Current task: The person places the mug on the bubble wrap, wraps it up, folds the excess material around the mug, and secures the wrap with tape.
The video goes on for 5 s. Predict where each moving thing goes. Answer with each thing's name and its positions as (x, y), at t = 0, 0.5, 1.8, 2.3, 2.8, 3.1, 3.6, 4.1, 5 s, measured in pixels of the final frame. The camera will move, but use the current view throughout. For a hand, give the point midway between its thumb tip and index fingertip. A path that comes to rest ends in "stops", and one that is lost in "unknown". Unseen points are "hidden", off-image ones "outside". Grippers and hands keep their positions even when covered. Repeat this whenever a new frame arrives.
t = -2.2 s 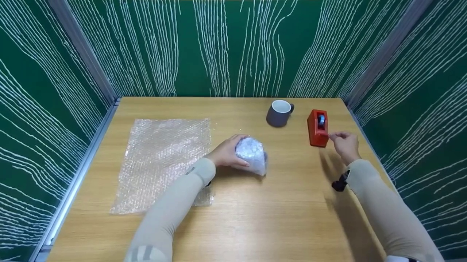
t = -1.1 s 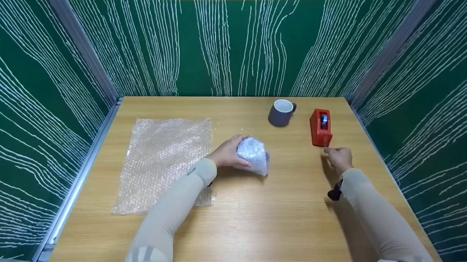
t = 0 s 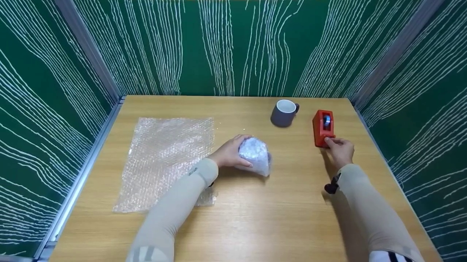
right hand: (336, 137) (336, 138) (325, 136) (310, 131) (300, 131) (295, 131) (281, 133) (269, 137) (272, 134)

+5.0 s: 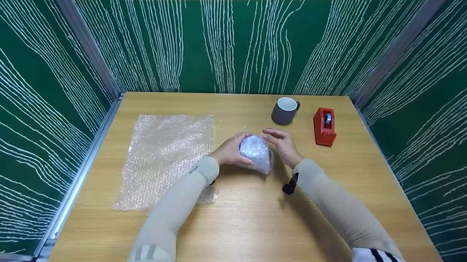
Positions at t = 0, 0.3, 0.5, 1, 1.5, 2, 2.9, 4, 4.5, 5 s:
bubble-wrapped mug: (256, 154) (256, 154) (256, 153) (255, 154) (255, 154) (255, 153) (254, 153) (252, 142) (250, 129) (249, 121)
right hand: (273, 131) (271, 133) (271, 134) (267, 138) (268, 140) (266, 139) (272, 145) (270, 139) (267, 126) (266, 118)

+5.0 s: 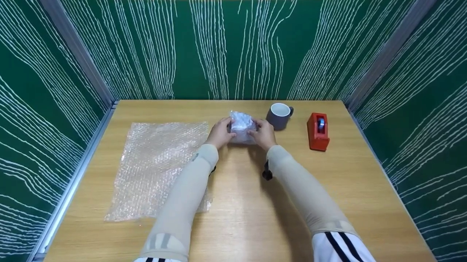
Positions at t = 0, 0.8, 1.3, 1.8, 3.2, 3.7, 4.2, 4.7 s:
bubble wrap sheet: (163, 167) (163, 167) (163, 167) (163, 167) (165, 169) (168, 176) stops
left hand: (244, 125) (242, 124) (229, 130) (210, 137) (189, 164) (192, 175) (169, 160) (142, 161)
right hand: (259, 124) (260, 122) (257, 125) (249, 134) (247, 151) (245, 152) (238, 149) (237, 149)

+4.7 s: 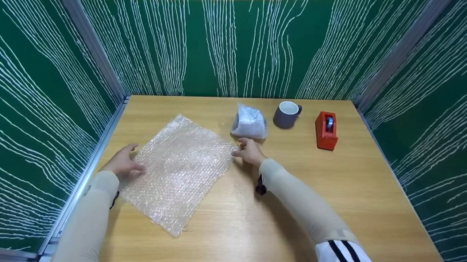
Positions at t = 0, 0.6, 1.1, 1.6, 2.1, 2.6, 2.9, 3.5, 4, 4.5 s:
bubble wrap sheet: (177, 170) (178, 175) (181, 174) (188, 170) (204, 171) (222, 177) (234, 176) (247, 180) (249, 185) (250, 187)
left hand: (152, 154) (144, 162) (148, 168) (153, 155) (171, 150) (193, 145) (195, 148) (208, 146) (212, 148) (217, 147)
right hand: (245, 145) (243, 152) (242, 152) (253, 156) (256, 139) (268, 135) (282, 138) (296, 153) (301, 160) (308, 151)

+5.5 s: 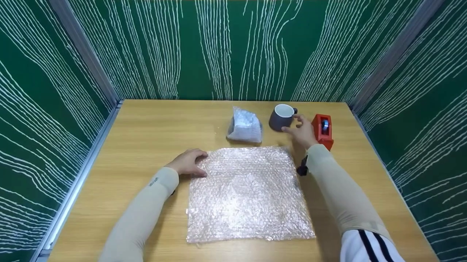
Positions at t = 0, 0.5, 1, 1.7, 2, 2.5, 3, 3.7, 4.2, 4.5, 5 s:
dark gray mug with white interior: (282, 118) (282, 117) (283, 122) (285, 128) (285, 127) (284, 126) (279, 125) (270, 135) (261, 148) (254, 157) (247, 172)
right hand: (297, 120) (292, 116) (292, 122) (298, 120) (295, 120) (294, 119) (288, 120) (279, 130) (270, 143) (264, 153) (255, 168)

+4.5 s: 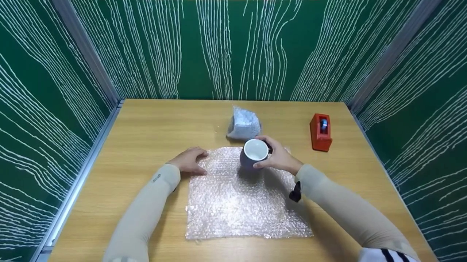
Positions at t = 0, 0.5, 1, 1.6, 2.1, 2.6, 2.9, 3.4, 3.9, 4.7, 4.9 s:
bubble wrap sheet: (246, 191) (246, 191) (246, 191) (246, 191) (244, 188) (243, 184) (242, 182) (242, 182) (243, 184) (246, 188) (247, 188)
dark gray mug with white interior: (254, 155) (246, 170) (245, 177) (245, 177) (245, 173) (244, 170) stops
left hand: (218, 162) (218, 162) (218, 162) (214, 155) (207, 149) (210, 148) (211, 141) (221, 142) (234, 146) (255, 158) (259, 164)
right hand: (263, 151) (255, 166) (254, 173) (254, 173) (254, 169) (253, 166) (253, 164) (252, 162) (252, 162) (265, 155) (272, 148)

